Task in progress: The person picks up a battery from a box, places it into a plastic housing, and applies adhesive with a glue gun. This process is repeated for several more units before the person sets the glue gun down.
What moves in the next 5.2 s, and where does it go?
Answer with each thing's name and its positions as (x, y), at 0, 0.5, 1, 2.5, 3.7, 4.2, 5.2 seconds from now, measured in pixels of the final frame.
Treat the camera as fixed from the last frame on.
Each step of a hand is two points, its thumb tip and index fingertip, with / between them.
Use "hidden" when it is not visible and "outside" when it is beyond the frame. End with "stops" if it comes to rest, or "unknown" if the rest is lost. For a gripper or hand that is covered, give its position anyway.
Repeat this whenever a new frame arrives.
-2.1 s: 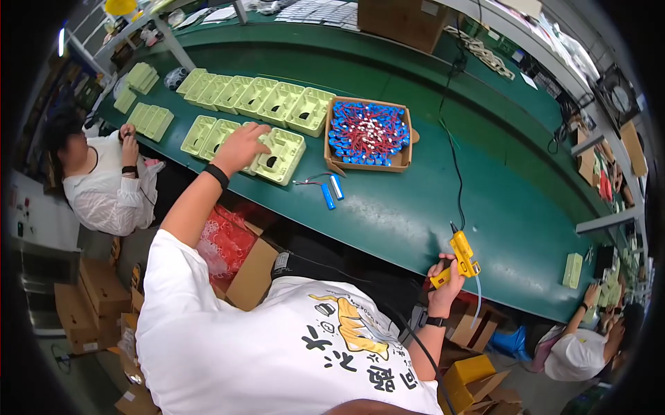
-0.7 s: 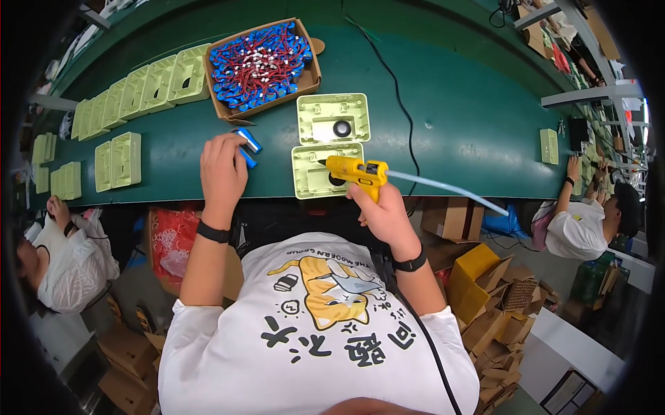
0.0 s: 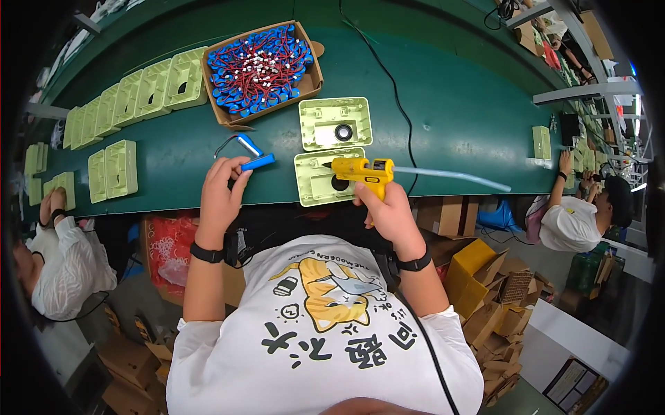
yellow hot glue gun: (364, 171) (371, 185) (373, 187) (372, 191) (357, 189) stops
blue battery with wire lead: (258, 162) (330, 161) (327, 160) (327, 167) (336, 168) (340, 168) (341, 167)
left hand: (250, 174)/(249, 163) (315, 169)/(317, 159) (314, 168)/(316, 158) (314, 217)/(324, 174) (320, 212)/(315, 180) (321, 211)/(315, 183) (322, 209)/(310, 184)
right hand: (357, 185)/(357, 197) (364, 196)/(367, 189) (365, 197)/(369, 189) (363, 200)/(365, 193) (349, 202)/(353, 198) (342, 202)/(348, 194) (346, 208)/(347, 203)

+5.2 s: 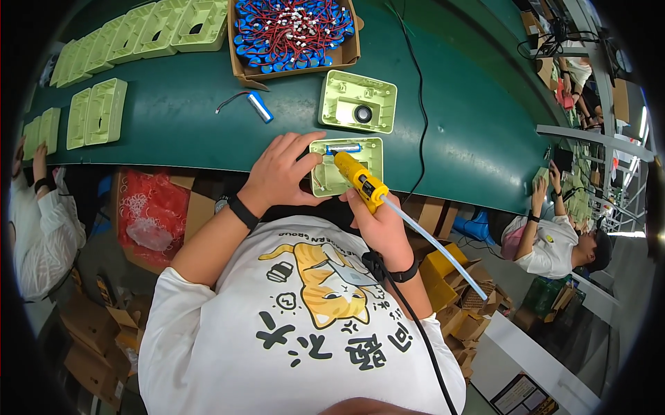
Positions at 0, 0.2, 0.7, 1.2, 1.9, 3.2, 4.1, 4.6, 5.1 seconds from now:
yellow hot glue gun: (361, 178) (357, 179) (354, 182) (361, 184) (372, 173) (363, 176) (366, 171) (380, 174) (451, 223)
light green plastic housing: (347, 166) (347, 166) (346, 167) (347, 168) (345, 167) (345, 167) (346, 167) (347, 167) (428, 175)
blue battery with wire lead: (344, 148) (345, 148) (344, 147) (344, 148) (345, 147) (344, 149) (345, 149) (344, 148) (413, 157)
left hand: (322, 190)/(315, 162) (320, 189)/(315, 162) (319, 188)/(317, 161) (320, 188)/(315, 161) (321, 192)/(318, 160) (322, 192)/(315, 162) (321, 193)/(315, 163) (321, 190)/(315, 156) (388, 190)/(394, 167)
right hand: (349, 194)/(349, 188) (345, 193)/(346, 191) (342, 198)/(345, 195) (349, 200)/(345, 192) (360, 183)/(361, 173) (349, 184)/(354, 179) (353, 180)/(360, 177) (365, 182)/(372, 172) (448, 237)/(431, 234)

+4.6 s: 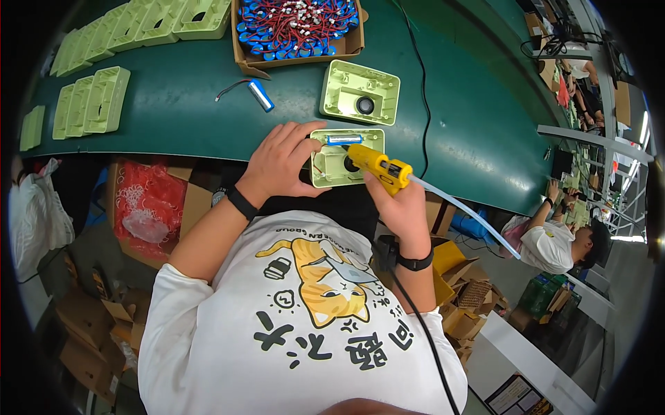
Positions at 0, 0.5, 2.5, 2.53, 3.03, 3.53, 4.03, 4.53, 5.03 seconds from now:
yellow hot glue gun: (380, 167) (452, 217) (380, 145) (380, 146) (365, 150) (371, 153) (377, 154) (378, 160) (376, 160)
light green plastic housing: (347, 158) (395, 160) (528, 149) stops
blue battery with wire lead: (344, 140) (413, 151) hidden hidden hidden hidden hidden hidden hidden
blue battery with wire lead: (261, 95) (261, 95) (258, 117) (263, 116) (333, 121) (334, 123) (339, 122) (340, 128) (336, 122)
left hand: (321, 183)/(315, 148) (388, 184)/(394, 160) (258, 114)/(249, 106) (264, 114)/(257, 105) (327, 128)/(321, 124) (328, 131)/(320, 129) (329, 131)/(324, 129) (329, 137)/(325, 133) (312, 122)/(313, 117)
right hand: (365, 175)/(372, 165) (449, 232)/(431, 228) (371, 152)/(364, 144) (370, 153)/(363, 145) (358, 160)/(361, 161) (361, 163)/(362, 161) (364, 163)/(365, 155) stops

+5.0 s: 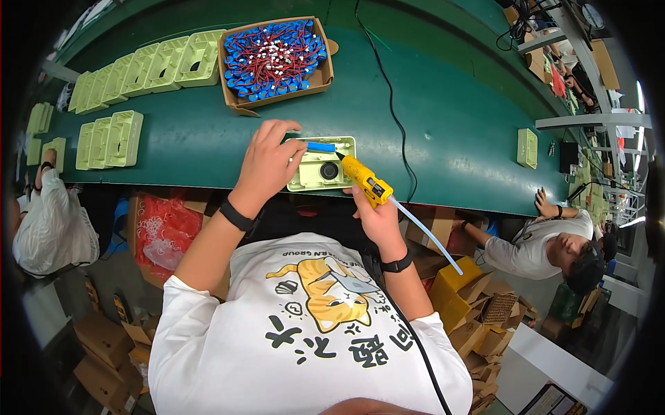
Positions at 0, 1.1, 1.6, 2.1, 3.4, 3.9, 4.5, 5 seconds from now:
yellow hot glue gun: (366, 179) (369, 180) (371, 178) (345, 180) (341, 185) (347, 183) (398, 204) (420, 197)
light green plastic housing: (322, 164) (326, 171) (325, 170) (321, 169) (322, 171) (320, 169) (422, 159) (535, 150)
blue battery with wire lead: (320, 147) (324, 156) (323, 155) (316, 155) (316, 156) (316, 154) (419, 146) (537, 146)
left hand: (300, 150)/(300, 145) (313, 188)/(309, 165) (311, 182)/(309, 166) (305, 178)/(299, 167) (306, 175)/(300, 173) (310, 187)/(295, 157) (388, 175)/(399, 134) (310, 170)/(313, 161)
right hand: (354, 187)/(352, 178) (355, 187)/(353, 183) (358, 186)/(357, 182) (336, 190)/(339, 180) (329, 194)/(333, 188) (338, 189)/(344, 183) (393, 215)/(379, 215) (416, 204)/(402, 204)

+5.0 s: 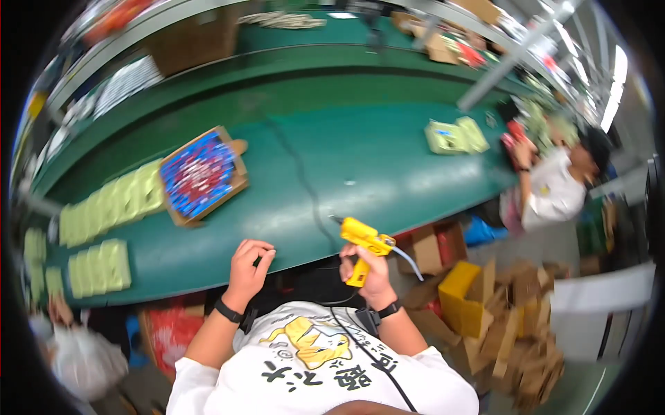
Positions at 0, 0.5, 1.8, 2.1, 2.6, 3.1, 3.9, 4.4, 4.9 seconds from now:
yellow hot glue gun: (365, 240) (362, 217) (345, 219) stops
light green plastic housing: (114, 265) (122, 246) (178, 265) (233, 250) (248, 208) stops
light green plastic housing: (93, 271) (103, 255) (213, 300) (257, 292) (276, 244) stops
blue battery with wire lead: hidden hidden hidden hidden hidden hidden hidden (208, 190) (190, 256)
blue battery with wire lead: hidden hidden hidden hidden hidden hidden hidden (222, 188) (192, 241)
left hand: (267, 252)/(267, 244) (131, 255)/(110, 260) (187, 293)/(182, 287) (237, 277)/(233, 270) (232, 203)/(237, 192) (218, 192)/(216, 187) (213, 200)/(211, 194) (199, 193)/(196, 191) (178, 241)/(179, 242)
right hand: (362, 248)/(351, 252) (350, 220)/(342, 221) (336, 226)/(330, 224) (336, 226)/(330, 225) stops

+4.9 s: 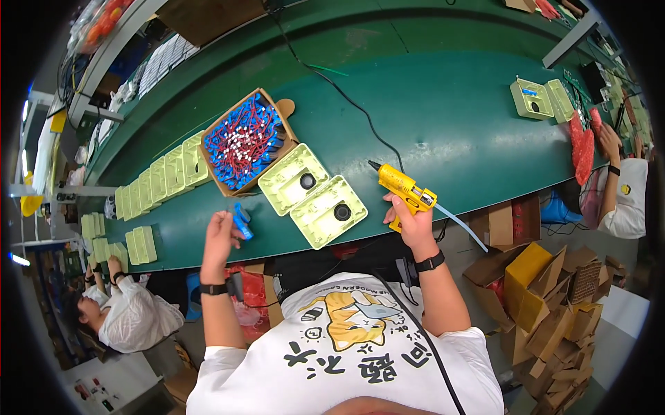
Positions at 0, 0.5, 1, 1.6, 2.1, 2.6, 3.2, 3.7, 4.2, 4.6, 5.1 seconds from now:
yellow hot glue gun: (405, 190) (389, 207) (343, 213) (349, 209) (368, 210) (366, 215) (376, 214) (376, 214) (369, 213) (372, 212) (372, 225)
light green plastic housing: (328, 212) (328, 212) (328, 212) (328, 212) (328, 212) (328, 212) (328, 212) (328, 212) (328, 212) (329, 220) (330, 227)
blue battery with wire lead: (242, 227) (249, 234) (269, 242) (279, 229) (308, 207) (318, 209) (322, 208) (321, 207) (320, 207) (319, 208) (321, 216)
left hand: (228, 214)/(230, 214) (252, 230)/(241, 222) (270, 247)/(261, 241) (278, 235)/(277, 224) (310, 224)/(307, 207) (315, 221)/(311, 217) (319, 219)/(315, 215) (318, 227)/(316, 217) (320, 238)/(313, 214) (331, 248)/(313, 215) (327, 256)/(314, 225)
right hand: (393, 199)/(389, 188) (376, 218)/(370, 208) (339, 228)/(342, 221) (343, 225)/(351, 224) (361, 222)/(366, 213) (359, 227)/(364, 221) (366, 226)/(370, 218) (367, 225)/(371, 218) (360, 224)/(364, 220) (361, 222)/(366, 214) (361, 236)/(364, 227)

